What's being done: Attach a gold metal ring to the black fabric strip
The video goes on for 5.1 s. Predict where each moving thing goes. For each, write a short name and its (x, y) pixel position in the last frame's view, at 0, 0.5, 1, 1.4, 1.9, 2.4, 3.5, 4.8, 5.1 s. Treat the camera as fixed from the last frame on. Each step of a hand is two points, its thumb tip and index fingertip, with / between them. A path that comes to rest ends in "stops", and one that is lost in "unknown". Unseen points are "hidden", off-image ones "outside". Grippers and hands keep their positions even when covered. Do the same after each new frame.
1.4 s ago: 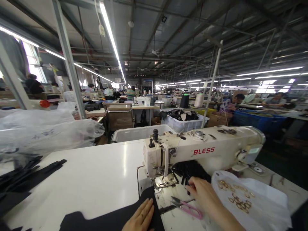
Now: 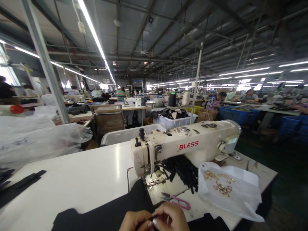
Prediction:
short black fabric strip: hidden hidden (151, 212) (142, 207) (144, 207) (145, 206) (140, 203) (147, 205) (146, 205)
gold metal ring: hidden hidden (179, 190) (146, 202) (146, 205) (148, 201) (137, 201) hidden hidden

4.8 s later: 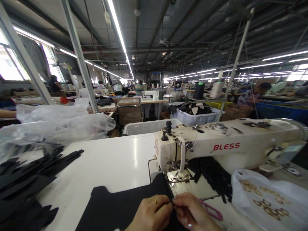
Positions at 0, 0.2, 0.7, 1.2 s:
right hand: (174, 201)/(180, 208) (175, 201)/(180, 209) (189, 227)/(185, 218) (185, 219)/(174, 203)

